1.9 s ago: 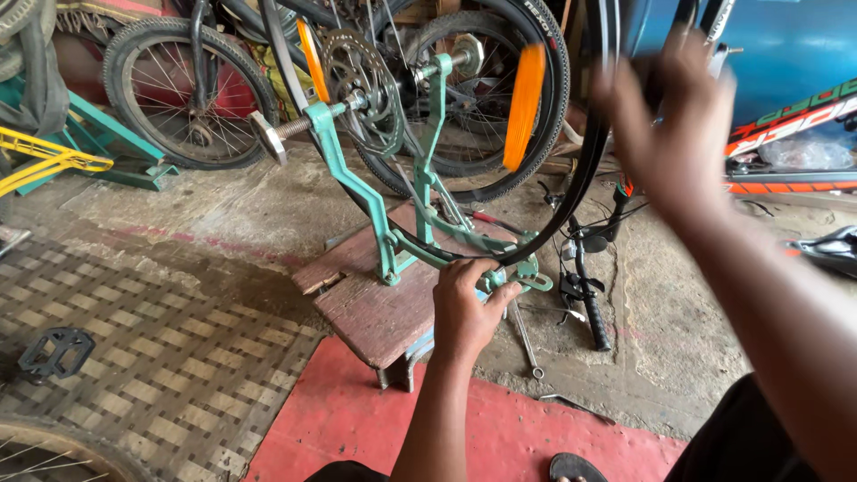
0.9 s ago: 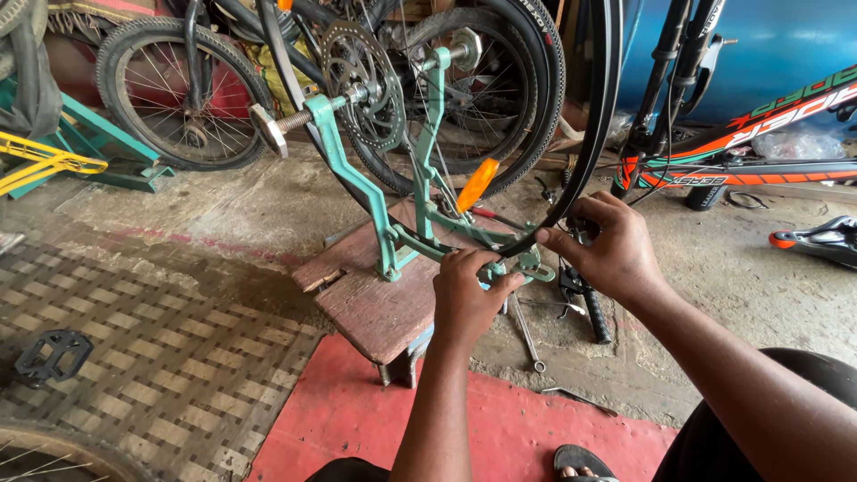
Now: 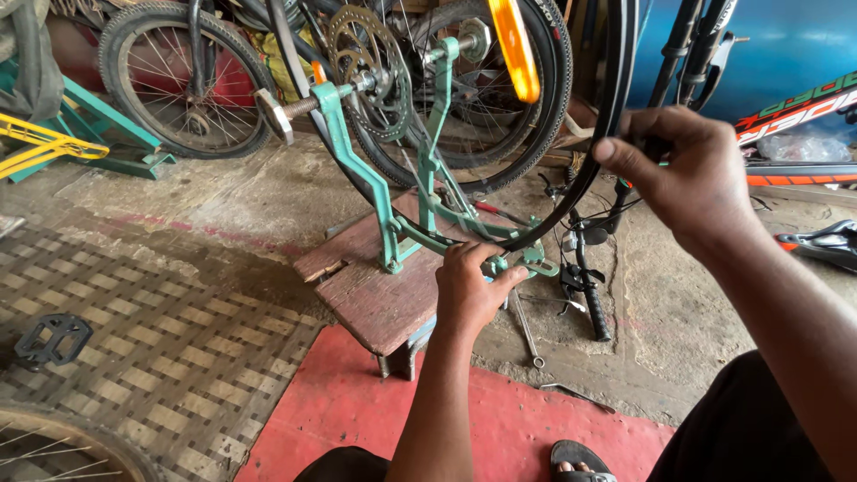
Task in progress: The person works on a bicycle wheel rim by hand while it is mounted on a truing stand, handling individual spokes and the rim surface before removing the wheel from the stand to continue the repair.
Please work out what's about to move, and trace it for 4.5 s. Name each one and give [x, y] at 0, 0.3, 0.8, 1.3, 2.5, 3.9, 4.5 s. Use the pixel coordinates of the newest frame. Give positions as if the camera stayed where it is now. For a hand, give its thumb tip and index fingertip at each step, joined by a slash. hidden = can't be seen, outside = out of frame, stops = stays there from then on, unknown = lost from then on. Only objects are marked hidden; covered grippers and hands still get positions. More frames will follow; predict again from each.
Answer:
right hand: [595, 153]/[619, 131] [592, 157]/[610, 140] [561, 222]/[580, 207] [556, 230]/[572, 216] [588, 194]/[608, 175] [586, 169]/[621, 135] [587, 162]/[625, 138]

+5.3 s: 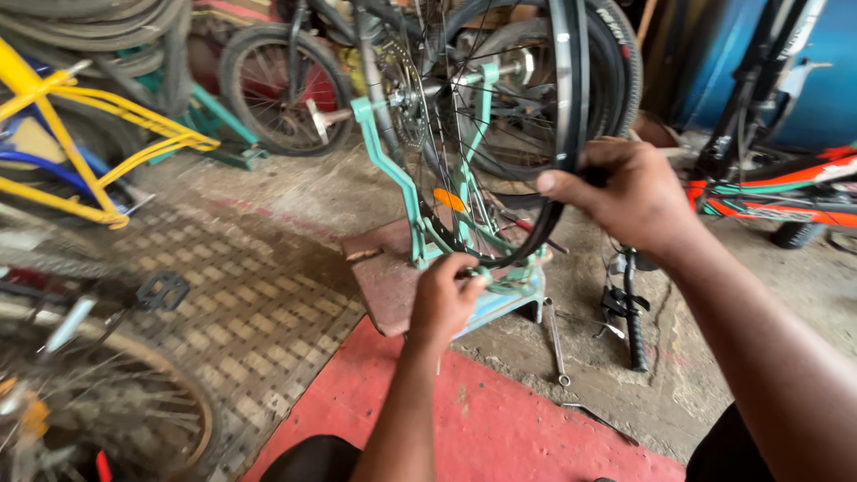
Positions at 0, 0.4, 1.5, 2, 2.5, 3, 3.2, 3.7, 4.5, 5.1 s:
black spoked bicycle wheel with orange reflectors: [431, 91] [460, 95] [485, 92] [508, 95] [518, 95] [498, 92] [518, 94] [510, 92] stops
left hand: [481, 278]/[473, 264] [454, 285]/[446, 266] [511, 266]/[501, 256] [537, 248]/[519, 240] [544, 217]/[522, 204] [528, 242]/[508, 249] [548, 206]/[521, 193] [536, 232]/[517, 224] [532, 233]/[517, 227] [533, 232]/[517, 236]
right hand: [543, 187]/[567, 190] [511, 152]/[533, 153] [547, 254]/[533, 249] [552, 257]/[538, 246] [554, 248]/[541, 241] [555, 251]/[542, 244] [554, 253]/[541, 245] stops

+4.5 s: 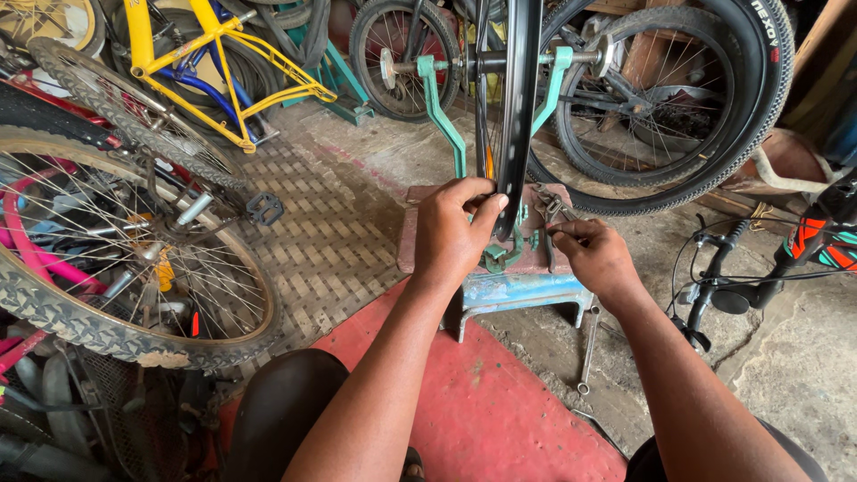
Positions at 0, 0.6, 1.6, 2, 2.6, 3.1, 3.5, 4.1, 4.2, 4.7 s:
black spoked bicycle wheel with orange reflectors: [498, 62] [499, 59] [503, 57] [507, 67] [510, 48] [493, 63] [482, 71] [482, 77] [483, 77] [475, 89]
mint green truing stand on wooden base: [491, 214] [491, 214] [491, 214] [501, 199] [517, 188] [503, 199] [497, 210] [500, 210] [498, 212] [490, 217]
bunch of pliers, one red-handled: [553, 217] [553, 217] [553, 217] [553, 217] [577, 226] [643, 322] [636, 315] [626, 306] stops
small open-ended steel spanner: hidden hidden hidden hidden [564, 224] [564, 224] [564, 224] [620, 311] hidden hidden
left hand: [504, 197]/[494, 190] [505, 197]/[493, 198] [533, 222]/[506, 195] [525, 217]/[508, 184] [483, 173]/[465, 151] [416, 152]/[441, 148] [469, 189]/[460, 195] [475, 198]/[454, 202] [480, 200]/[462, 203] [428, 203]/[435, 198]
right hand: [557, 239]/[556, 234] [555, 239]/[557, 235] [546, 280]/[545, 269] [562, 269]/[583, 251] [558, 275]/[583, 254] [631, 342]/[650, 339] [578, 254]/[594, 251] [606, 333]/[612, 338] [609, 335]/[622, 336] [637, 108]/[627, 113]

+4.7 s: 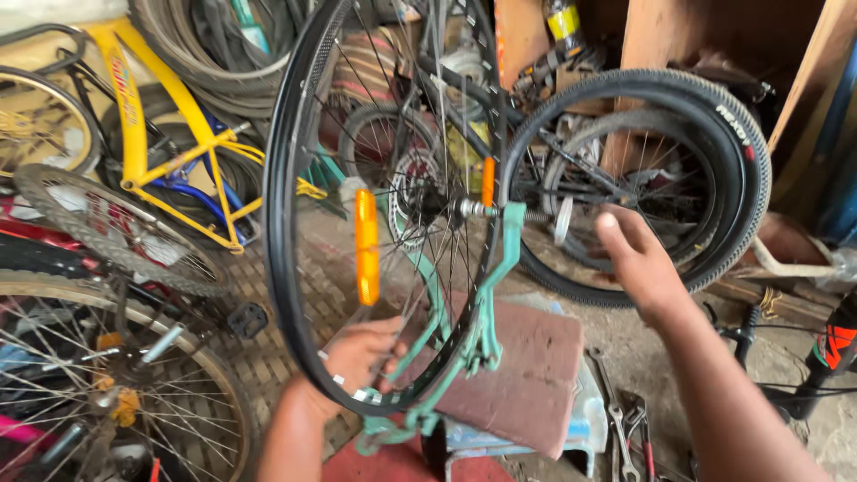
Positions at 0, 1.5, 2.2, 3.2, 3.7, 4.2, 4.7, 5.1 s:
black spoked bicycle wheel with orange reflectors: [435, 205] [454, 205] [447, 208] [452, 206] stops
left hand: [388, 337]/[401, 320] [308, 275]/[313, 280] [294, 277]/[300, 282] [466, 274]/[432, 238] [464, 231]/[452, 236] [453, 228]/[463, 233] stops
right hand: [610, 222]/[601, 219] [546, 249]/[555, 233] [529, 276]/[538, 236] [541, 244]/[561, 212] [556, 240]/[569, 224] [530, 252]/[563, 214] [540, 235]/[568, 204] [541, 244]/[572, 211]

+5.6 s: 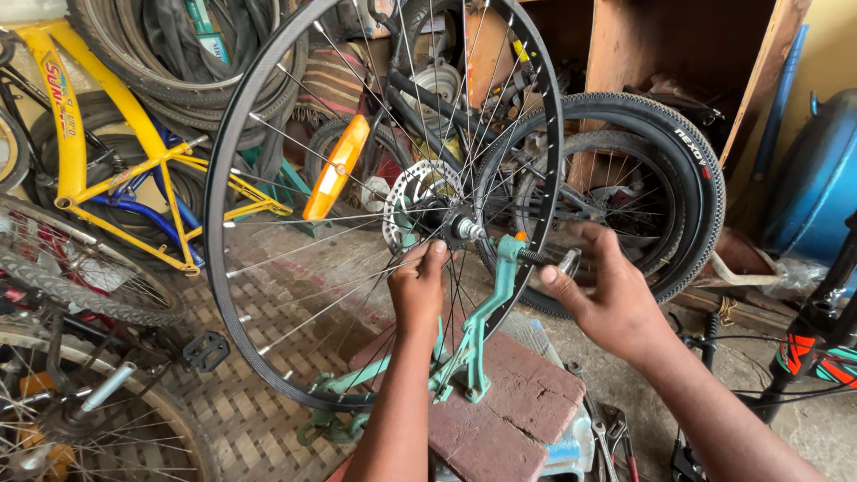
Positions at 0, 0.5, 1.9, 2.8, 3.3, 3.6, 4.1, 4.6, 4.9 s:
black spoked bicycle wheel with orange reflectors: [439, 218] [414, 200] outside [23, 189] [39, 185] [117, 200] [333, 201] [433, 289] [436, 292]
mint green truing stand on wooden base: [458, 359] [458, 359] [352, 339] [303, 356] [275, 343] stops
left hand: [440, 244]/[449, 245] [405, 232]/[407, 223] outside outside/[8, 219] [25, 233]/[41, 222] [90, 194]/[108, 188] [340, 240]/[352, 232] [441, 313]/[443, 305] [459, 330]/[435, 313]
right hand: [543, 275]/[573, 232] [541, 289]/[583, 238] [340, 215]/[374, 223] [288, 286]/[302, 280] [341, 352]/[351, 316] [416, 319]/[429, 297] [477, 267]/[490, 242] [486, 320]/[501, 280] [489, 320]/[497, 279]

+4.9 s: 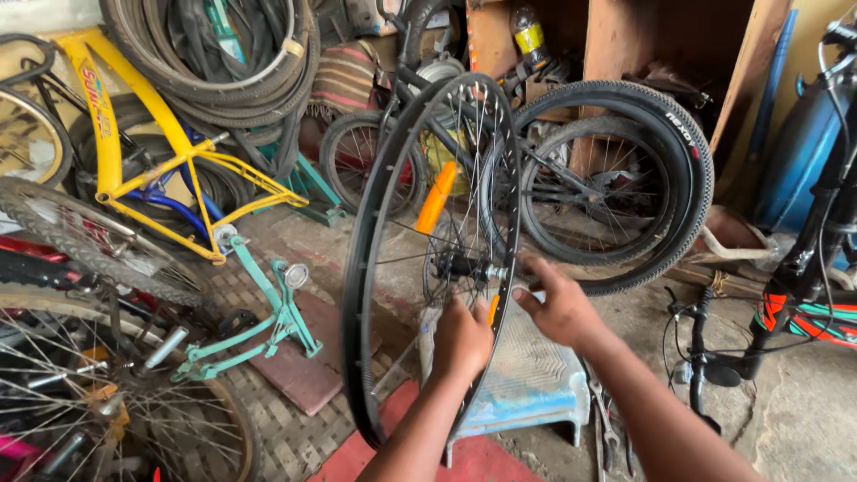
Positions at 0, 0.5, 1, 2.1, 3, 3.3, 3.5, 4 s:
black spoked bicycle wheel with orange reflectors: [466, 268] [507, 250] [531, 263] [531, 263] [514, 261] [518, 267] [527, 264] [513, 268]
left hand: [488, 301]/[465, 288] [533, 254]/[502, 176] [574, 248]/[535, 183] [582, 252]/[545, 204] [542, 252]/[511, 184] [538, 250]/[512, 183] [543, 239]/[514, 176] [540, 248]/[507, 173]
right hand: [517, 293]/[523, 255] [518, 317]/[526, 310] [527, 343]/[516, 351] [522, 370]/[526, 351] [532, 329]/[514, 351] [550, 297]/[522, 326] [542, 320]/[533, 335] [546, 297]/[517, 337]

